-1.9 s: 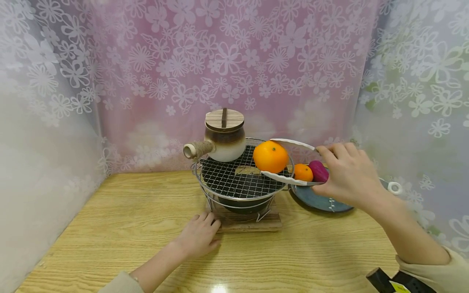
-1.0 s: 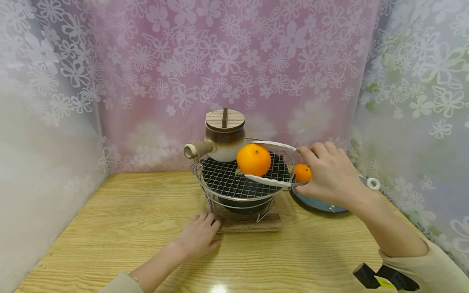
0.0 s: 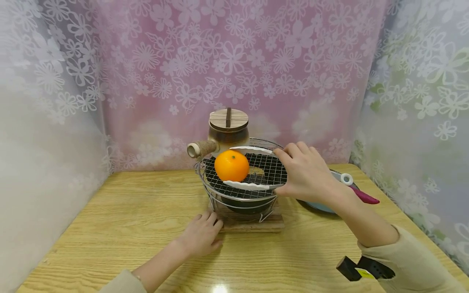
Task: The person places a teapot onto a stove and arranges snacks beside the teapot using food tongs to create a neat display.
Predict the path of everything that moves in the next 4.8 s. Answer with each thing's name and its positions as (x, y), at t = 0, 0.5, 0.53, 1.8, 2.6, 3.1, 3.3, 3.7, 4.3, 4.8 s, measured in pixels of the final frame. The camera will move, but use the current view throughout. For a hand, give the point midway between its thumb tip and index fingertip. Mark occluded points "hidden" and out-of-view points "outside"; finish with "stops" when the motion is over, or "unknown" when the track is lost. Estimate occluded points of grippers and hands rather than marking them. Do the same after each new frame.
white and metal food tongs: (278, 170) (272, 171) (272, 171) (266, 170) (273, 170) (285, 169) (292, 170) (307, 170) (338, 171) (347, 174)
right hand: (280, 169) (274, 171) (274, 171) (268, 171) (274, 171) (288, 170) (294, 171) (309, 171) (336, 171) (344, 176)

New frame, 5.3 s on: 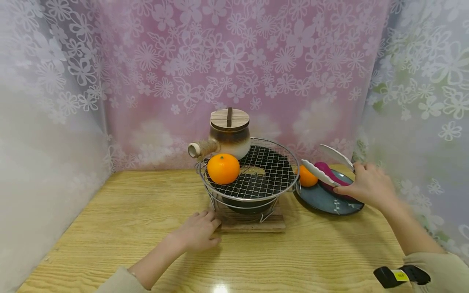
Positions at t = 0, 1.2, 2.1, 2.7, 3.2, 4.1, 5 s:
white and metal food tongs: (349, 177) (338, 184) (335, 186) (336, 185) (347, 179) (368, 167) (357, 162)
orange: (308, 177) (308, 177) (308, 175) (307, 175) (311, 167) (323, 153) (303, 150)
right hand: (347, 178) (340, 190) (337, 189) (338, 188) (347, 181) (366, 170) (356, 165)

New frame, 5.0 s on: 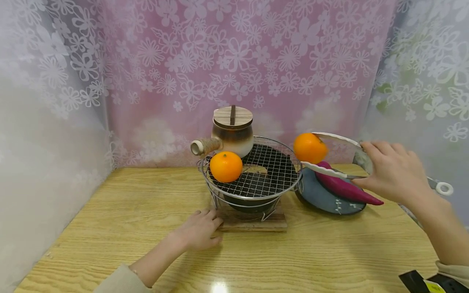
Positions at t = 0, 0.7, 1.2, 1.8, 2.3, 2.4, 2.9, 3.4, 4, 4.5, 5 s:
white and metal food tongs: (361, 162) (336, 170) (329, 174) (319, 174) (318, 172) (316, 171) (312, 169) (311, 166) (311, 167) (316, 167) (336, 168)
orange: (310, 149) (283, 164) (273, 171) (265, 174) stops
right hand: (360, 165) (336, 172) (327, 176) (319, 173) (316, 172) (315, 171) (313, 167) (313, 164) (313, 165) (317, 165) (337, 168)

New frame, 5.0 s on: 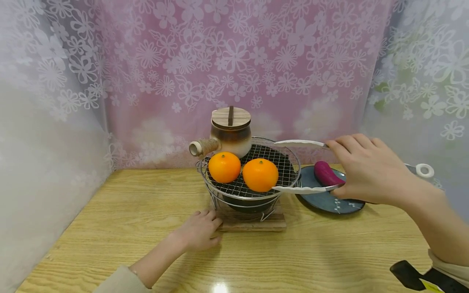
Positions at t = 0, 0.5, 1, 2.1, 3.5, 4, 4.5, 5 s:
white and metal food tongs: (333, 167) (353, 169) (371, 171) (372, 196) (367, 199) (365, 201) (362, 201) (363, 193)
right hand: (334, 167) (354, 171) (369, 175) (374, 204) (368, 204) (367, 206) (361, 205) (362, 199)

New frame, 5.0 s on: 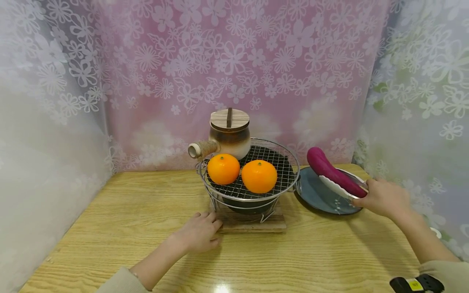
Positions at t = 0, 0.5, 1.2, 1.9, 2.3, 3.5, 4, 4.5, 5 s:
white and metal food tongs: (363, 194) (363, 189) (363, 183) (360, 173) (350, 168) (326, 163) (321, 162) (315, 163) (308, 164)
purple sweet potato: (334, 174) (333, 169) (329, 163) (323, 154) (313, 148) (292, 147) (286, 146) (281, 147) (278, 147)
right hand: (362, 200) (362, 195) (360, 187) (354, 177) (346, 172) (326, 169) (321, 169) (316, 170) (311, 170)

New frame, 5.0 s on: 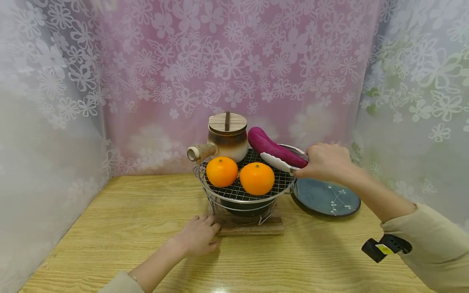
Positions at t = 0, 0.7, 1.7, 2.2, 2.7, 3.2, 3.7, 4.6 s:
white and metal food tongs: (304, 165) (299, 166) (293, 168) (291, 168) (298, 163) (314, 161) (334, 164) (355, 196)
right hand: (307, 172) (303, 173) (296, 176) (296, 176) (300, 171) (314, 167) (333, 168) (352, 192)

